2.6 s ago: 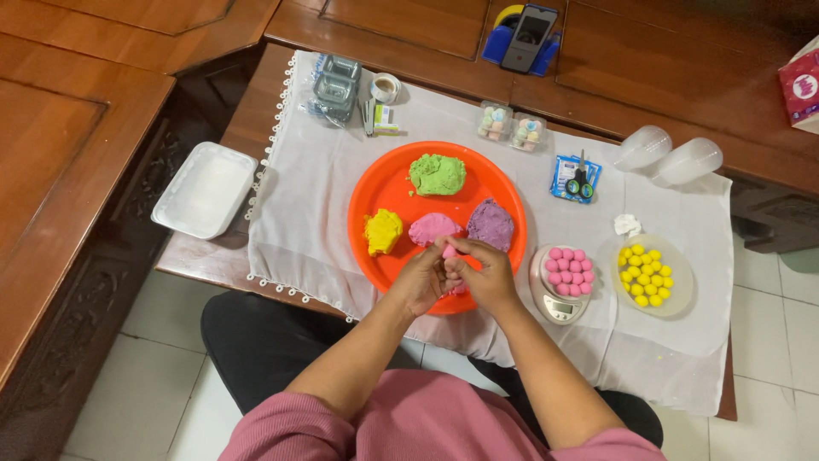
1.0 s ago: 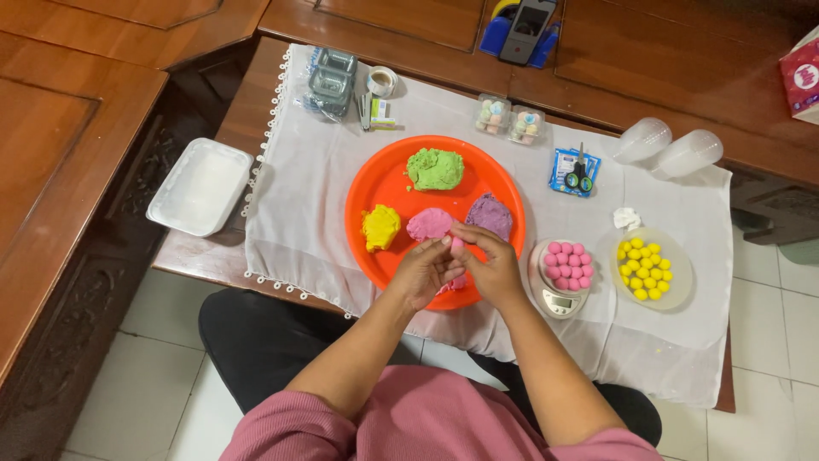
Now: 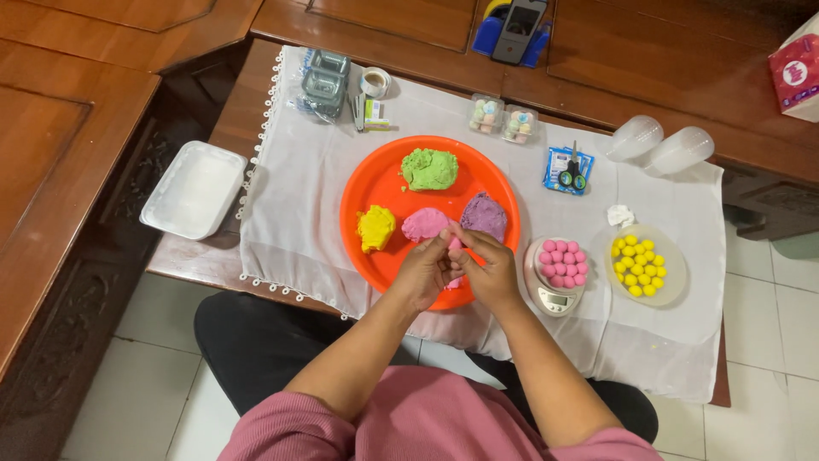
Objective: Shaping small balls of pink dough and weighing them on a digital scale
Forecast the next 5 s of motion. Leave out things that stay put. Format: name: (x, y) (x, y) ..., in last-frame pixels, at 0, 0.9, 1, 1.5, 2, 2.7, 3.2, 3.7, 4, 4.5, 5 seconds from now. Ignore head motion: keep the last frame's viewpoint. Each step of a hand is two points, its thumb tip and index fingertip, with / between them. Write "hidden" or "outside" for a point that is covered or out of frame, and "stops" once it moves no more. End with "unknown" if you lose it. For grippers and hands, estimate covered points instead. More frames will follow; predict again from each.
small pink dough ball: (456, 243) (451, 245) (450, 245) (568, 258) (575, 268) hidden hidden hidden hidden hidden hidden
left hand: (447, 231)/(450, 246) (444, 240)/(452, 256) (441, 239)/(448, 255) (447, 242)/(453, 255) (421, 252)/(418, 258) (441, 256)/(431, 269) (435, 239)/(441, 259) (436, 248)/(444, 250) (427, 243)/(430, 262) (422, 238)/(429, 264) (449, 244)/(450, 264)
right hand: (450, 250)/(452, 227) (450, 252)/(450, 235) (450, 254)/(449, 235) (550, 262)/(566, 232) (567, 279)/(572, 246) (458, 285)/(449, 274) (456, 265)/(456, 249) (452, 268)/(451, 266) (444, 277)/(449, 276) (523, 275)/(540, 261) (556, 279)/(568, 266)

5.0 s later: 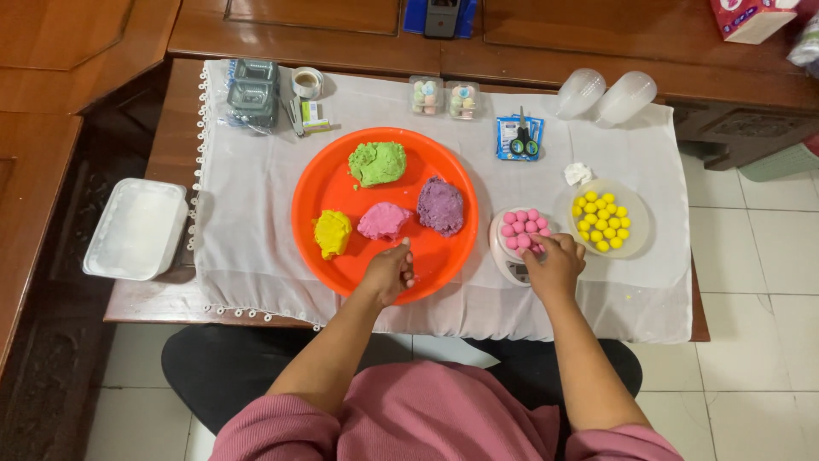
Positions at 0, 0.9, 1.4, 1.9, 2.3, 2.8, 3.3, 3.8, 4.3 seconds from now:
small pink dough ball: hidden (432, 257) (425, 258) (417, 252) (420, 252) (420, 249) (419, 245) (419, 240) (428, 243)
left hand: (408, 237)/(412, 257) (424, 255)/(425, 252) (422, 256)/(422, 257) (408, 245)/(411, 249) (421, 249)/(422, 253) (423, 245)/(422, 253) (418, 240)/(423, 251) (421, 234)/(425, 244) (419, 227)/(423, 244)
right hand: (523, 253)/(532, 238) (431, 269)/(433, 252) (432, 261)/(429, 256) (425, 267)/(431, 261) (422, 259)/(422, 251) (426, 254)/(426, 242) (420, 251)/(419, 242) (420, 249)/(419, 235) (423, 254)/(427, 230)

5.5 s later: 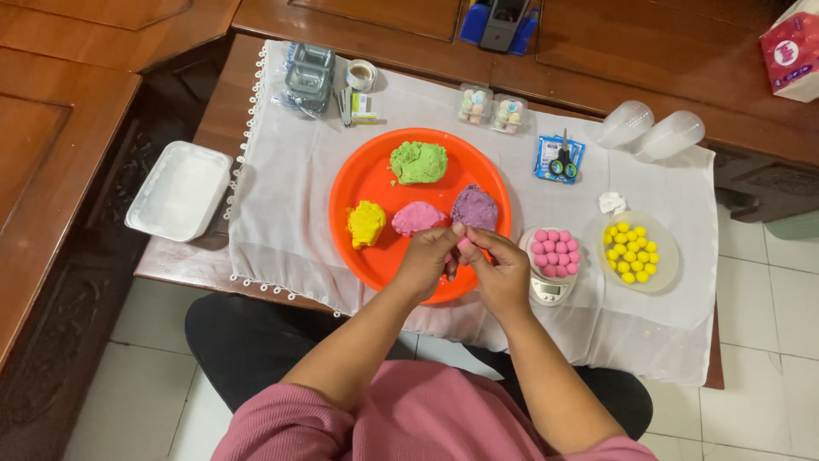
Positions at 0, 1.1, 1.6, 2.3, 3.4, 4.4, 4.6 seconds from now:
small pink dough ball: (463, 242) (537, 258) (551, 259) hidden hidden hidden hidden
small pink dough ball: hidden hidden hidden (428, 258) (456, 265) hidden hidden
left hand: (461, 223)/(466, 247) (403, 241)/(411, 259) (417, 253)/(423, 241) (425, 231)/(438, 255) (418, 246)/(428, 249) (405, 235)/(411, 259) (403, 237)/(409, 261)
right hand: (461, 245)/(465, 229) (517, 259)/(523, 245) (442, 254)/(451, 267) (456, 248)/(456, 244) (457, 270)/(456, 258) (441, 258)/(446, 241) (438, 256)/(437, 239)

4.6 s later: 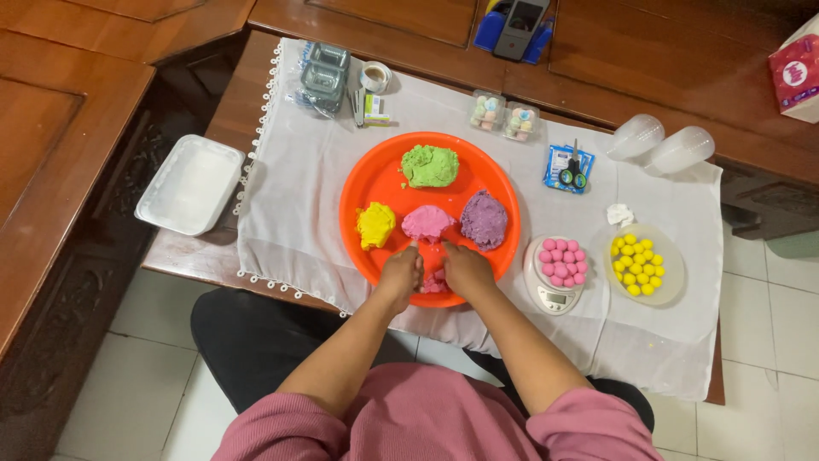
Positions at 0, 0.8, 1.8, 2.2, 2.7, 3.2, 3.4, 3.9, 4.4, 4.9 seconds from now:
small pink dough ball: hidden (428, 260) (431, 258) (433, 257) (450, 260) (456, 251) (456, 249) (451, 247) (455, 244) (458, 246)
left hand: (413, 241)/(418, 266) (430, 244)/(429, 236) (425, 238)/(436, 240) (435, 237)/(442, 250) (446, 237)/(459, 256) (455, 247)/(456, 253) (448, 232)/(454, 248) (451, 245)/(452, 252) (449, 231)/(453, 249) (454, 229)/(455, 250)
right hand: (446, 261)/(445, 244) (448, 283)/(447, 274) (448, 270)/(457, 273) (463, 260)/(465, 264) (450, 266)/(450, 253) (456, 256)/(456, 245) (455, 252)/(458, 232) (454, 254)/(454, 241) (454, 249)/(454, 233) (452, 254)/(456, 231)

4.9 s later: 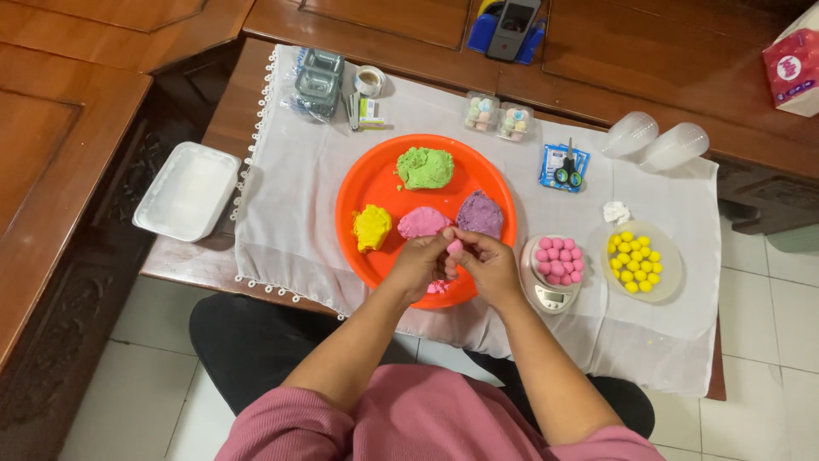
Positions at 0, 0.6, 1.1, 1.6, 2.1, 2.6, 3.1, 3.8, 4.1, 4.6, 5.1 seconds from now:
right hand: (447, 255)/(452, 233) (453, 251)/(456, 234) (449, 247)/(461, 220) (449, 249)/(457, 225) (460, 244)/(459, 232) (453, 249)/(461, 229) (460, 246)/(459, 235) (453, 245)/(456, 222) (451, 255)/(455, 238) stops

